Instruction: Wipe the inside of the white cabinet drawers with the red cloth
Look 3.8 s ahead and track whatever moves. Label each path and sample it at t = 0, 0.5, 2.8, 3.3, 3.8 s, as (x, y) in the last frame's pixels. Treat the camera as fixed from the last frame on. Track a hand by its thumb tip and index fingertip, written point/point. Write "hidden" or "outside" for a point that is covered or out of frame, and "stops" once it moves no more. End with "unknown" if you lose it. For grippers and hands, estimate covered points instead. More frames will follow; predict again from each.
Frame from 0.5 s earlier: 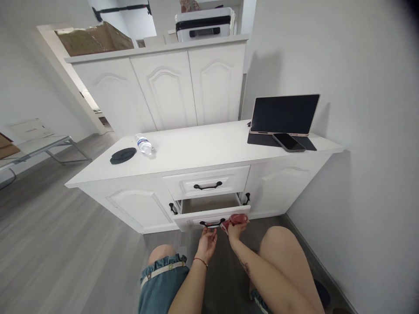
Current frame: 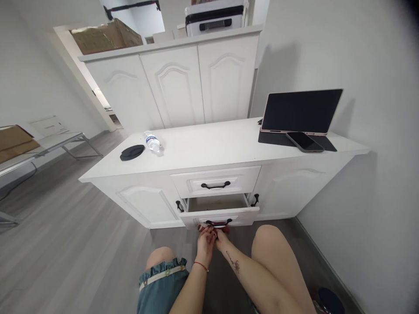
red patterned cloth: (221, 222) (198, 222) hidden (267, 204) (276, 205)
white drawer with black handle: (219, 217) (219, 217) (217, 202) stops
left hand: (209, 233)/(205, 228) (192, 241)/(190, 239) (218, 211)/(212, 210) (209, 202)/(207, 198) (210, 185)/(209, 186)

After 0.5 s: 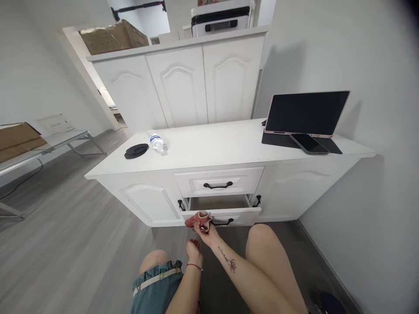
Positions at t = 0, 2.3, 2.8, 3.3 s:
red patterned cloth: (200, 221) hidden (270, 205) (280, 207)
white drawer with black handle: (221, 216) (219, 202) stops
left hand: (193, 240)/(191, 238) (220, 211)/(214, 209) (211, 201)/(209, 198) (213, 185)/(212, 186)

